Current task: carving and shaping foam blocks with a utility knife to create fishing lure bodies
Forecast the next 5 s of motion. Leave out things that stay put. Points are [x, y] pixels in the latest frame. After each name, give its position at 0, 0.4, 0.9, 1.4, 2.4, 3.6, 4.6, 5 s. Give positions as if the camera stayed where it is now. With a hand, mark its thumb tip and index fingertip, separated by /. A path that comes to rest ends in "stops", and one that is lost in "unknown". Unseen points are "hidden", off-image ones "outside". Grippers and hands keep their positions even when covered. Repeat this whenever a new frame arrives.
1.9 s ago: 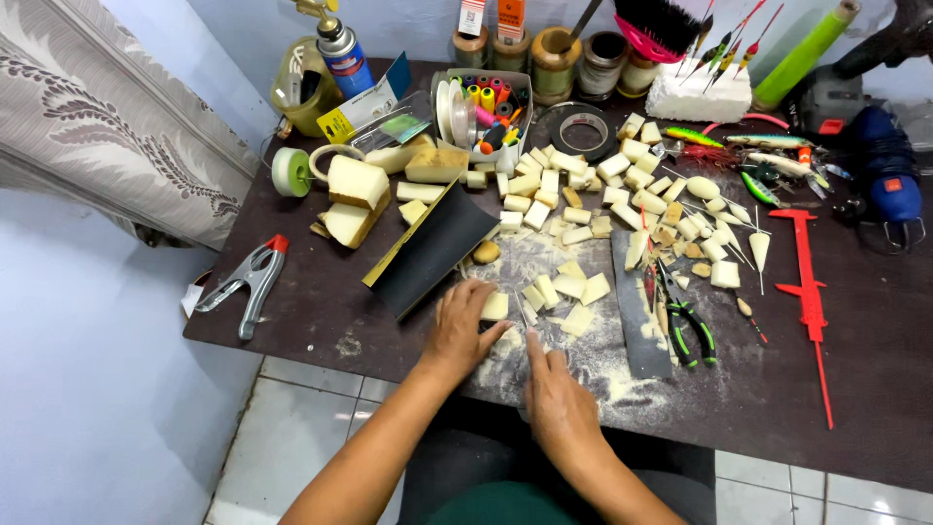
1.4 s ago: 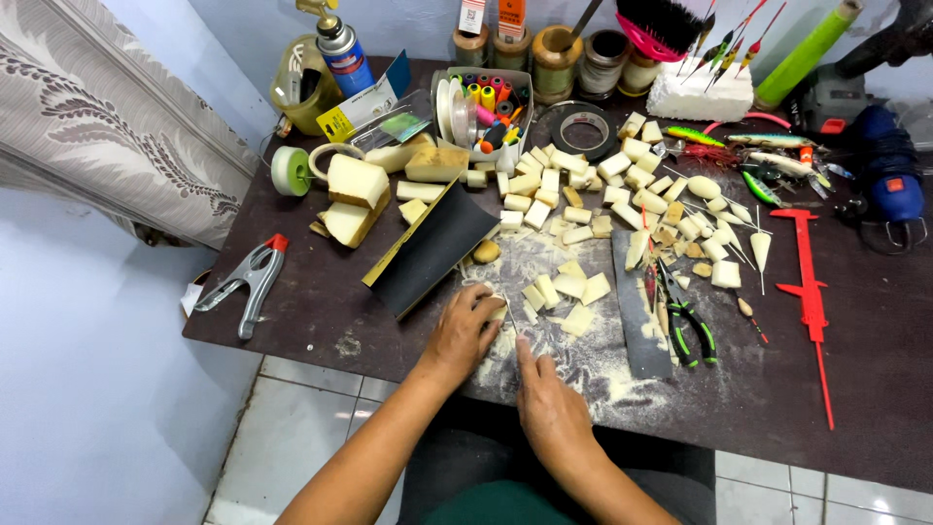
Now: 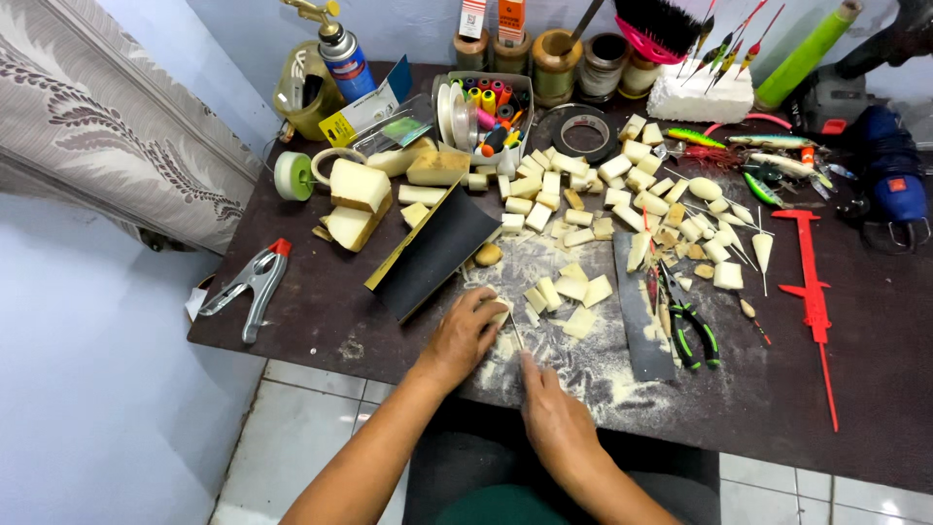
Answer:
red utility knife: [523, 350] [532, 350] [558, 356] [550, 342] [534, 343] [528, 337] [520, 328] [520, 328]
left hand: [494, 327]/[506, 312] [501, 330]/[490, 294] [510, 328]/[523, 306] [514, 339]/[516, 306] [499, 334]/[496, 307] [499, 316]/[485, 281] [498, 316]/[502, 297] [502, 316]/[507, 300]
right hand: [532, 409]/[525, 354] [534, 398]/[535, 349] [556, 396]/[559, 348] [561, 382]/[555, 342] [539, 369]/[537, 337] [530, 364]/[529, 318] [527, 380]/[521, 329] [521, 366]/[519, 321]

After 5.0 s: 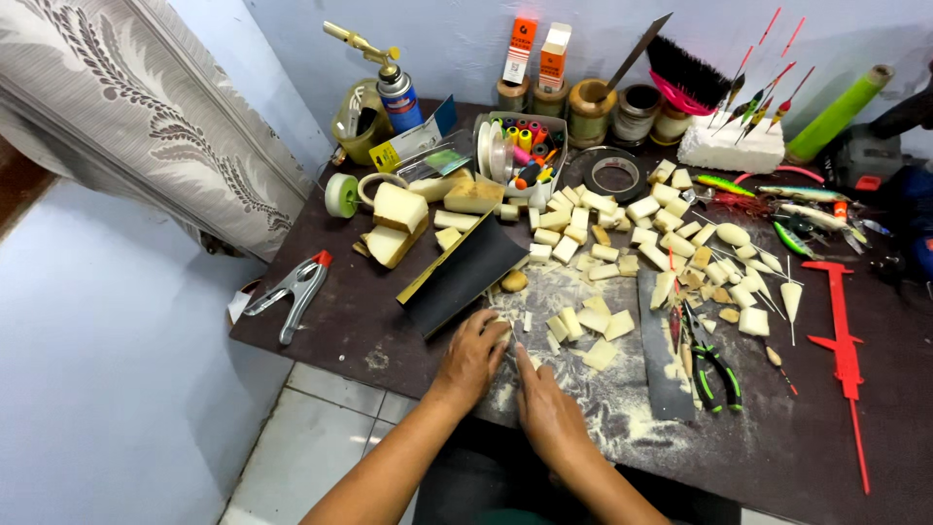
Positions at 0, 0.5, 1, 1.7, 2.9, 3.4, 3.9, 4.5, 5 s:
pale foam block: [497, 332] [499, 330] [501, 327] [522, 336] [521, 340] [517, 336] [512, 327] [571, 320] [583, 342]
red utility knife: [518, 354] [514, 355] [537, 369] [535, 364] [534, 358] [542, 378] [564, 376] [560, 384] [554, 402]
left hand: [500, 341]/[507, 326] [501, 341]/[505, 326] [512, 340]/[505, 311] [521, 351]/[529, 333] [517, 352]/[531, 339] [512, 350]/[525, 337] [520, 340]/[515, 309] [570, 345]/[565, 291] [591, 368]/[588, 310]
right hand: [516, 392]/[517, 348] [526, 397]/[517, 354] [542, 414]/[546, 366] [544, 415]/[544, 365] [542, 411]/[542, 365] [548, 425]/[550, 382] [573, 408]/[565, 358] [580, 398]/[587, 365] [600, 359]/[596, 333]

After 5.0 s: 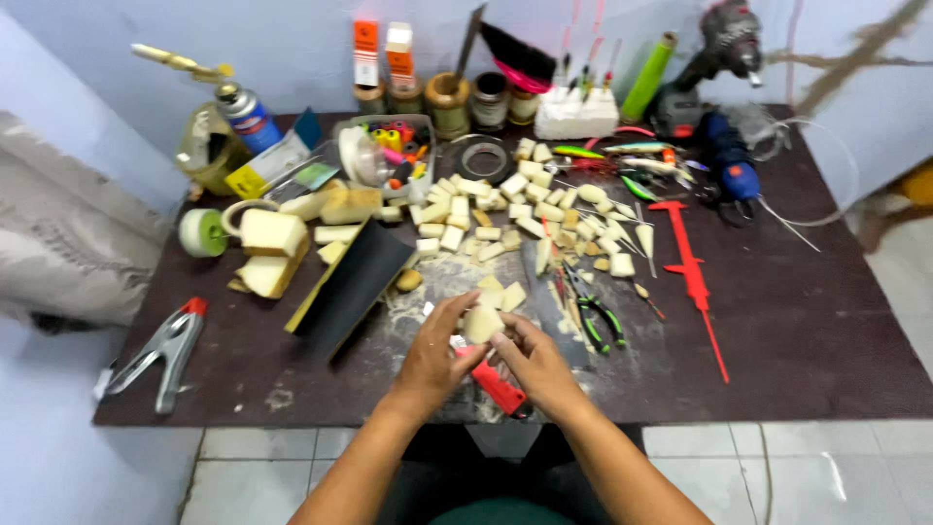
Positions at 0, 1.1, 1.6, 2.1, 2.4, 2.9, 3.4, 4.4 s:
pale foam block: [483, 322] [461, 304] [462, 299] [436, 314] [415, 331] [394, 350] [395, 346] [389, 345]
thin white coiled rod: [819, 190] [817, 178] [754, 188] [672, 200] [453, 270] [344, 296] [353, 395] [456, 429]
left hand: [491, 345]/[479, 291] [469, 325]/[456, 285] [477, 321]/[453, 289] [442, 325]/[431, 291] [395, 328]/[419, 310] [387, 355]/[399, 321] [403, 380]/[395, 320] [387, 350]/[391, 319]
right hand: [502, 335]/[497, 312] [788, 235]/[796, 238] [823, 239]/[831, 226] [752, 247]/[736, 239] [589, 291]/[571, 290] [515, 316]/[505, 303] [484, 330]/[475, 320] [478, 301]/[477, 310]

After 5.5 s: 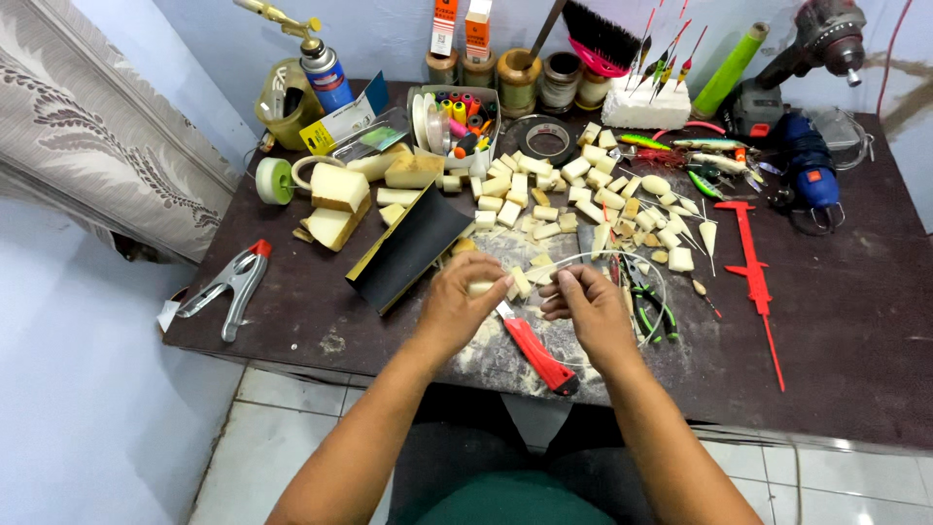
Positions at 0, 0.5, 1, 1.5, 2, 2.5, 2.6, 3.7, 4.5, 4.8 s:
pale foam block: [483, 287] [497, 256] [490, 270] [479, 270] [472, 260] [467, 256] [468, 256] [449, 266] [492, 166] [521, 159]
thin white coiled rod: [620, 277] [564, 285] [541, 295] [544, 302] [538, 292] [538, 288] [540, 292] [545, 330] [539, 218] [548, 205]
left hand: [511, 283]/[507, 282] [530, 263]/[527, 249] [526, 267]/[523, 277] [515, 275]/[511, 284] [509, 263]/[504, 283] [508, 257]/[502, 281] [508, 254]/[502, 280] [486, 262]/[484, 281] [511, 191]/[499, 136] [530, 180]/[522, 124]
right hand: [567, 273]/[556, 279] [593, 265]/[588, 259] [610, 242]/[602, 238] [597, 278]/[591, 285] [605, 254]/[587, 230] [612, 256]/[580, 216] [616, 246]/[585, 215] [605, 253]/[579, 233] [555, 224]/[543, 214] [554, 213]/[541, 206]

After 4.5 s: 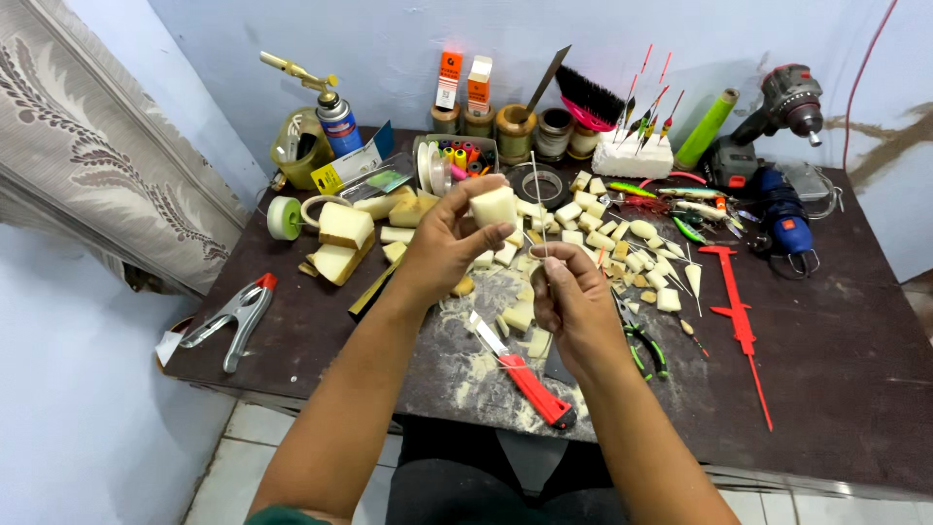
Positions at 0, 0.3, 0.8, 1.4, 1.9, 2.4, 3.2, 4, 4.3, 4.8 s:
pale foam block: [493, 209] [519, 203] [523, 197] [523, 194] [517, 190] [511, 187] stops
thin white coiled rod: [535, 255] [543, 243] [533, 227] [534, 222] [525, 228] [514, 229] [504, 229] stops
left hand: [510, 231]/[499, 182] [526, 221]/[519, 172] [521, 191]/[530, 171] [524, 183]/[538, 166] [537, 189]/[545, 166] [525, 187]/[535, 163] [518, 183]/[528, 159] stops
right hand: [549, 261]/[538, 252] [548, 251]/[537, 244] [538, 240]/[529, 232] [540, 234]/[532, 228] [528, 236]/[522, 233] [522, 227]/[521, 228] [511, 230]/[513, 232] stops

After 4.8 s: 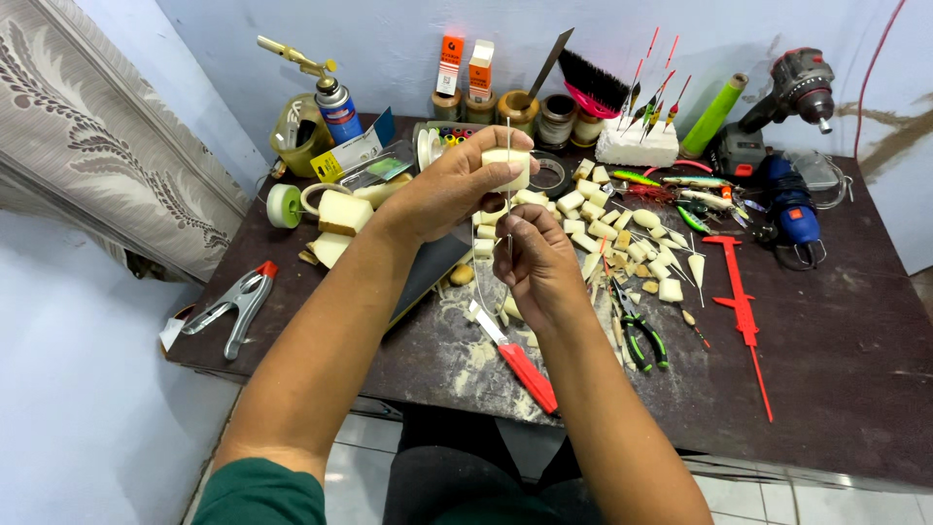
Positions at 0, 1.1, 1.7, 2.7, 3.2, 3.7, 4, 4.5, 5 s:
pale foam block: [506, 169] [516, 272] hidden hidden [526, 273] [526, 273] [526, 273] hidden hidden
thin white coiled rod: [504, 219] [589, 213] [540, 197] [566, 190] [571, 180] [454, 220] [454, 222] [461, 225] [459, 232]
green and black pliers: [637, 327] [637, 327] [637, 327] [636, 317] [635, 315] [690, 312] [665, 303] [640, 283] [631, 265]
left hand: [518, 167]/[529, 143] [517, 292]/[514, 257] [581, 243]/[588, 233] [561, 188]/[559, 193] [552, 185]/[550, 186] [563, 189]/[562, 186] [574, 199]/[574, 192] [587, 210]/[585, 206] [589, 208]/[586, 208]
right hand: [510, 218]/[513, 218] [616, 233]/[613, 233] [586, 233]/[588, 235] [611, 255]/[594, 238] [618, 342]/[648, 329] [679, 319]/[667, 308] [642, 316]/[617, 299] [604, 322]/[594, 299] [594, 297]/[602, 263]

